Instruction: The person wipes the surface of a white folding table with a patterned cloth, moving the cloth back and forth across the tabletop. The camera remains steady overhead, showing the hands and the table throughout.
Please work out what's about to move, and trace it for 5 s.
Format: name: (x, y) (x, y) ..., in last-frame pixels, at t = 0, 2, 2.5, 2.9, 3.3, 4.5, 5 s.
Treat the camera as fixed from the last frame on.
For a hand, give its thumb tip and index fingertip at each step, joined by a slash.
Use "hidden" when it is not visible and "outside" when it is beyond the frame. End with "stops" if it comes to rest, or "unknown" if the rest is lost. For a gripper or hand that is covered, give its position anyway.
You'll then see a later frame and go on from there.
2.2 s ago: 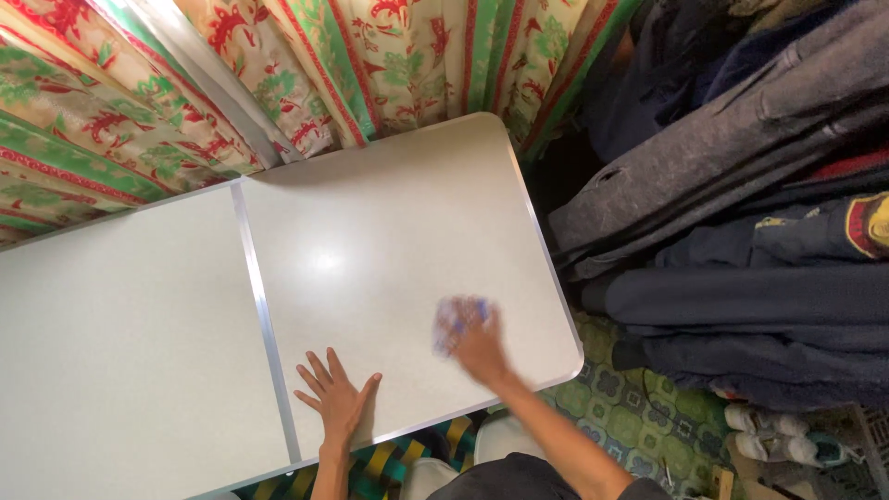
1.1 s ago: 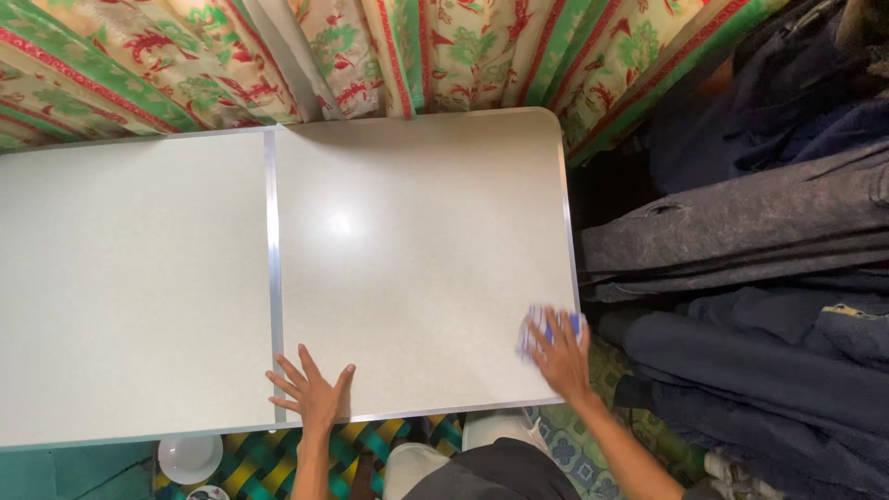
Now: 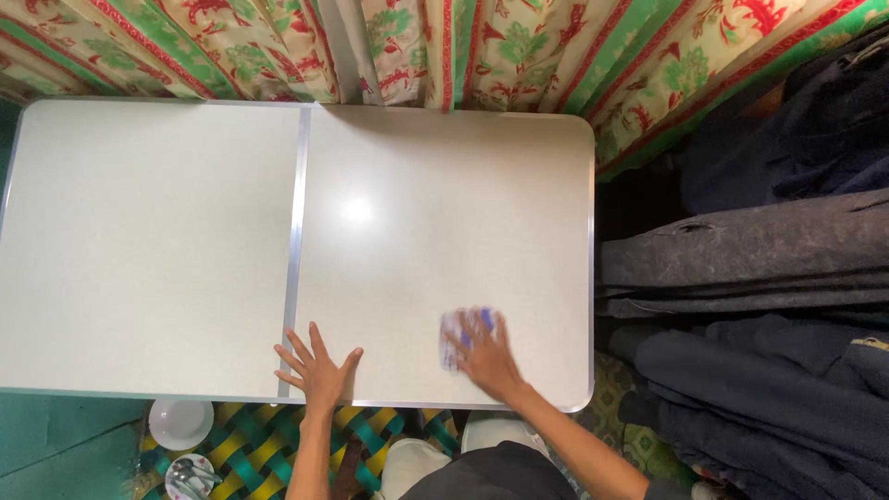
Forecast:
blue and white checked cloth: (468, 337) (385, 276) (444, 253) (351, 339) (405, 229) (412, 210) (322, 274)
left hand: (360, 351)/(309, 323) (302, 349)/(286, 324) (250, 334)/(225, 305) (230, 288)/(198, 268) (230, 273)/(199, 252) (240, 244)/(217, 221) (243, 243)/(215, 220)
right hand: (454, 349)/(452, 317) (368, 293)/(371, 262) (414, 259)/(431, 236) (339, 358)/(327, 329) (378, 243)/(393, 214) (393, 225)/(395, 197) (317, 293)/(297, 267)

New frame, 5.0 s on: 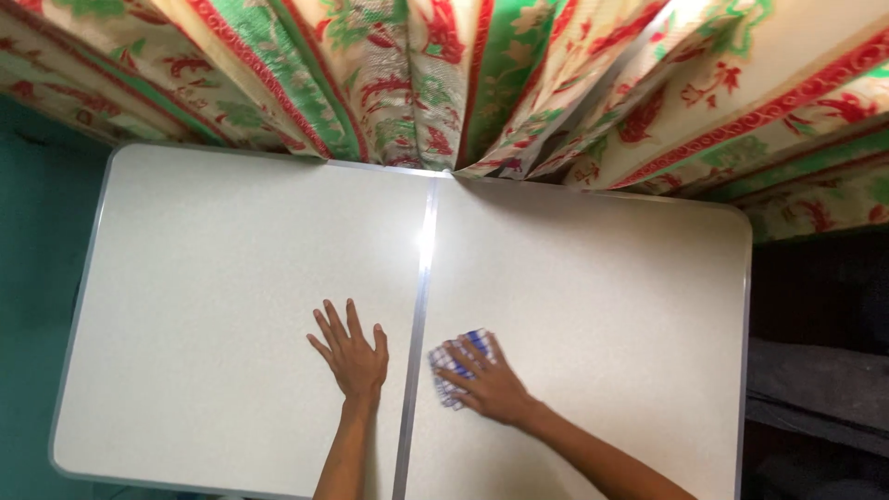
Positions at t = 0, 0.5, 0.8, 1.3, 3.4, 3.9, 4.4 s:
blue and white checked cloth: (461, 367) (474, 257) (483, 318) (446, 282) (509, 335) (591, 266) (623, 334)
left hand: (374, 326)/(348, 300) (373, 330)/(345, 306) (373, 330)/(345, 304) (377, 331)/(348, 305) (372, 330)/(347, 303) (371, 334)/(346, 308) (415, 384)/(381, 343)
right hand: (452, 386)/(436, 359) (457, 277)/(454, 249) (472, 345)/(456, 318) (438, 306)/(423, 276) (499, 353)/(494, 322) (569, 267)/(581, 243) (592, 342)/(604, 320)

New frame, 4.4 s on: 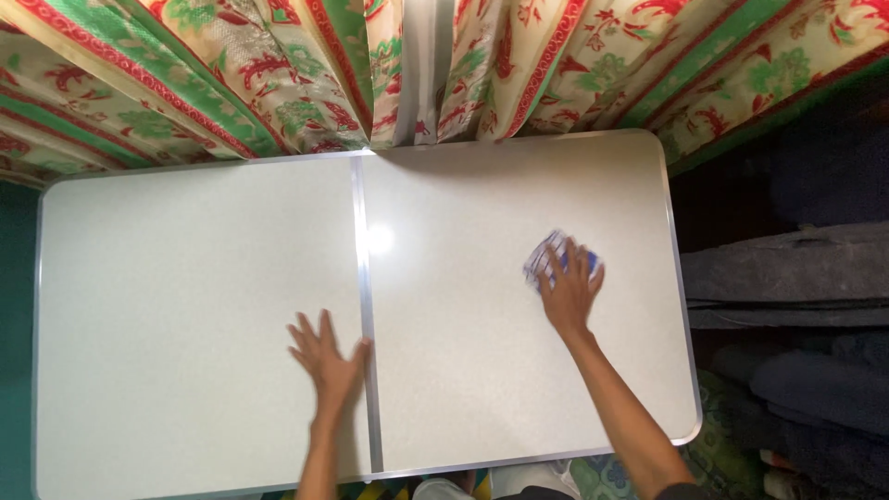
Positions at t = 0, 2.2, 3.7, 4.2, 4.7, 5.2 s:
blue and white checked cloth: (560, 261) (634, 235) (560, 168) (598, 180) (542, 209) (585, 190)
left hand: (367, 343)/(328, 312) (445, 309)/(413, 290) (436, 302)/(407, 279) (439, 299)/(410, 275) (443, 299)/(413, 276) (446, 302)/(413, 281)
right hand: (534, 276)/(540, 252) (607, 250)/(612, 227) (570, 167)/(556, 154) (579, 188)/(586, 167) (527, 222)/(522, 197) (577, 192)/(561, 178)

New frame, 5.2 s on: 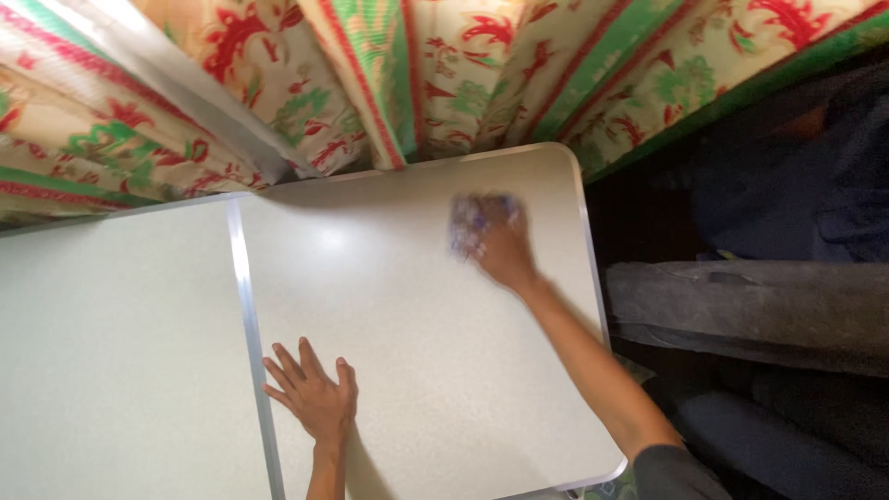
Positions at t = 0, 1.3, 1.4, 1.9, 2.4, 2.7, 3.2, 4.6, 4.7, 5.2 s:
blue and white checked cloth: (483, 226) (480, 425) (494, 426) (466, 465) (472, 440) (506, 477) (452, 481) (520, 392) (563, 338) (509, 386)
left hand: (339, 359)/(302, 340) (338, 379)/(302, 351) (331, 394)/(299, 360) (360, 485)/(300, 454) outside/(291, 481) outside/(286, 492) outside/(324, 466) (417, 403)/(359, 376) (419, 392)/(361, 366) (399, 358)/(361, 339)
right hand: (473, 230)/(457, 214) (465, 443)/(457, 412) (475, 444)/(470, 411) (450, 475)/(446, 442) (446, 458)/(454, 421) (493, 485)/(481, 447) outside/(425, 471) (500, 416)/(491, 382) (534, 358)/(535, 326) (496, 412)/(480, 382)

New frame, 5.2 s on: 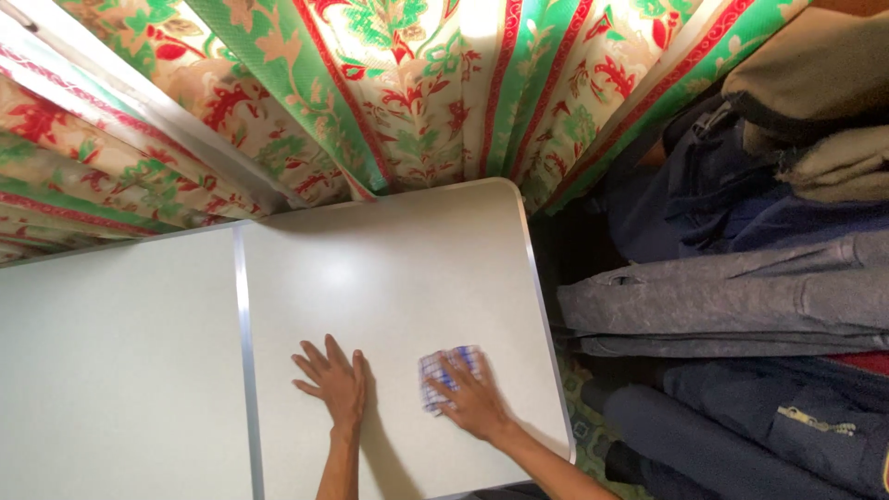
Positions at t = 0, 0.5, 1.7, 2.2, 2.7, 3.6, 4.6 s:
blue and white checked cloth: (450, 378) (453, 306) (497, 221) (461, 271) (390, 287) (457, 355) (427, 305)
left hand: (357, 353)/(326, 337) (360, 348)/(327, 331) (360, 346)/(329, 327) (363, 344)/(331, 324) (360, 346)/(328, 328) (339, 371)/(320, 348) (212, 396)/(187, 377)
right hand: (439, 401)/(425, 374) (435, 331)/(430, 303) (480, 235)/(480, 211) (447, 287)/(441, 265) (382, 301)/(372, 278) (451, 371)/(449, 339) (403, 315)/(411, 290)

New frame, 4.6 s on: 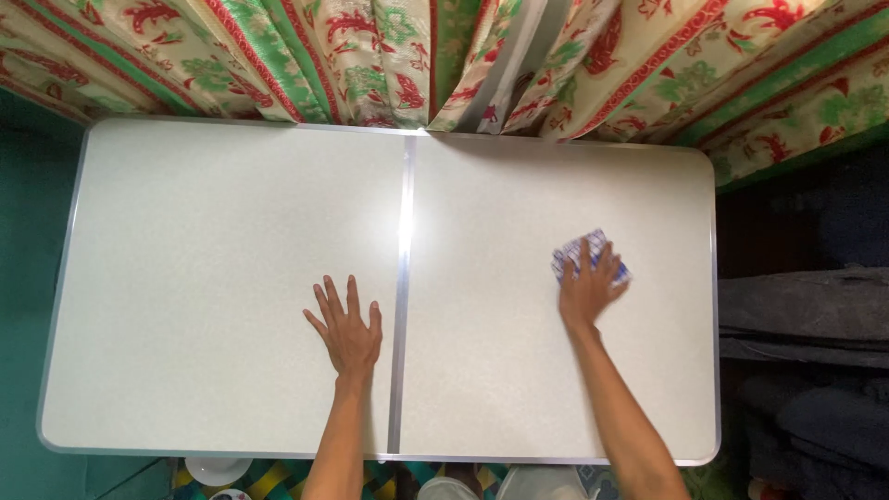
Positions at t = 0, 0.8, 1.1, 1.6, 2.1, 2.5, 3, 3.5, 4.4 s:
blue and white checked cloth: (590, 261) (528, 228) (443, 316) (487, 199) (476, 168) (409, 243) (467, 233) (489, 347) (529, 362)
left hand: (374, 303)/(351, 279) (372, 302)/(350, 278) (375, 301)/(353, 276) (375, 301)/(353, 276) (374, 299)/(351, 272) (374, 303)/(353, 278) (376, 306)/(353, 281) (329, 369)/(320, 334) (365, 390)/(339, 349)
right hand: (561, 266)/(574, 243) (499, 242)/(510, 216) (432, 331)/(418, 310) (478, 203)/(475, 188) (457, 177)/(456, 154) (397, 260)/(385, 235) (448, 247)/(455, 220) (462, 356)/(467, 325) (499, 363)/(522, 336)

